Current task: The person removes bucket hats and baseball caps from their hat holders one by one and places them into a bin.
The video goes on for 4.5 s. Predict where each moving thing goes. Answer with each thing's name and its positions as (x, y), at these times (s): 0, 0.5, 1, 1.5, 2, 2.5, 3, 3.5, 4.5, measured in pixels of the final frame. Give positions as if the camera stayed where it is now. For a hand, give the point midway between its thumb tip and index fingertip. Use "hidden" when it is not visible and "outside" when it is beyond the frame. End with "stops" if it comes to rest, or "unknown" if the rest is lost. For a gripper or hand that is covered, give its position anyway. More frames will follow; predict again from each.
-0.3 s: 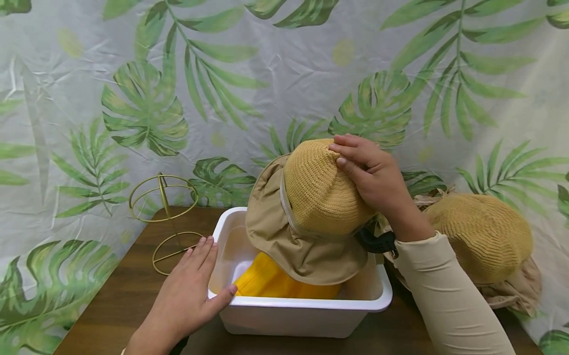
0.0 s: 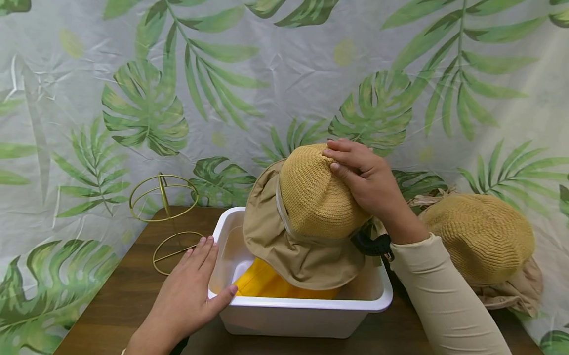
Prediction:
straw bucket hat with khaki brim: (313, 212) (304, 221) (297, 230) (292, 239) (289, 244) (286, 246) stops
right hand: (332, 160) (321, 170) (306, 183) (293, 197) (289, 206) (286, 217) (286, 224) (285, 234) (282, 248)

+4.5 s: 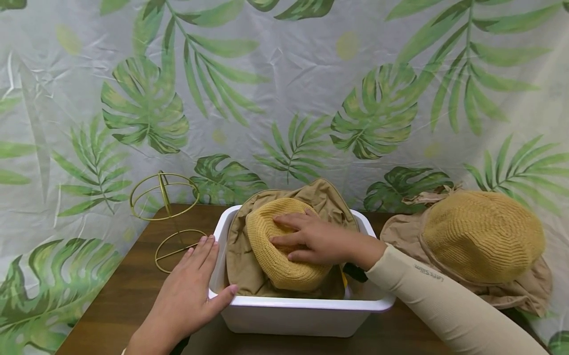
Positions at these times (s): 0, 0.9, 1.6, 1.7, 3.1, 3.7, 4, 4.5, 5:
right hand: (284, 247) (302, 195) (296, 204) (295, 205) (292, 234) (289, 246) (289, 248) (287, 249) (286, 251)

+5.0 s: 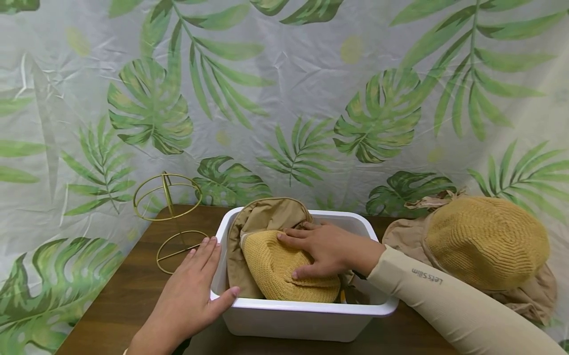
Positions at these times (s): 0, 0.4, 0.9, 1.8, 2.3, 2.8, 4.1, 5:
straw bucket hat with khaki brim: (284, 259) (283, 260) (287, 258) (289, 260) (290, 264) (292, 267) stops
right hand: (288, 253) (287, 253) (290, 239) (276, 216) (293, 241) (294, 246) (287, 248) (340, 208)

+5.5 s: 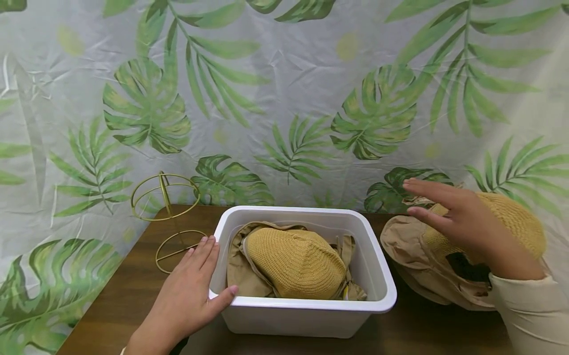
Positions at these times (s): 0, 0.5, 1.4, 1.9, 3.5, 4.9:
straw bucket hat with pinkish-beige brim: (458, 251) (458, 251) (458, 251) (458, 251) (463, 244) (455, 237)
right hand: (408, 201) (483, 197) (499, 211) (495, 216) (500, 211) (513, 189)

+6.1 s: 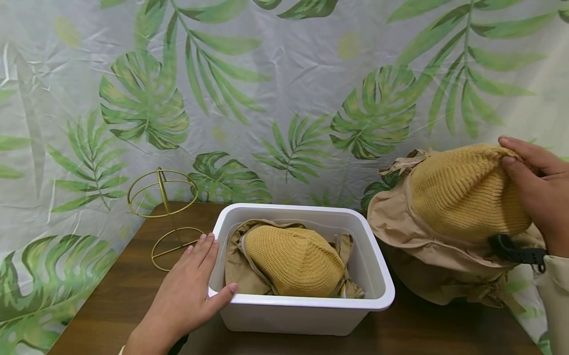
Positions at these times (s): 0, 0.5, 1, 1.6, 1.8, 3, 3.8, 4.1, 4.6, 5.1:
straw bucket hat with pinkish-beige brim: (456, 207) (436, 199) (404, 199) (383, 200) (378, 200) (321, 229) (300, 242) (298, 242) (296, 240) (291, 242)
right hand: (506, 148) (480, 138) (429, 142) (394, 148) (387, 149) (316, 188) (283, 223) (279, 240) (270, 251) (261, 262)

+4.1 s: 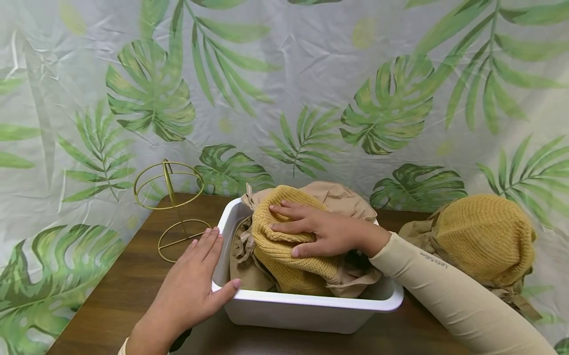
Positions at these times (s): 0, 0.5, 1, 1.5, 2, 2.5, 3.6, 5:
straw bucket hat with pinkish-beige brim: (304, 241) (302, 238) (297, 239) (297, 239) (296, 239) (294, 240) (289, 245) (281, 253)
right hand: (285, 237) (275, 248) (266, 259) (264, 260) (272, 230) (300, 183) (284, 221) (267, 250)

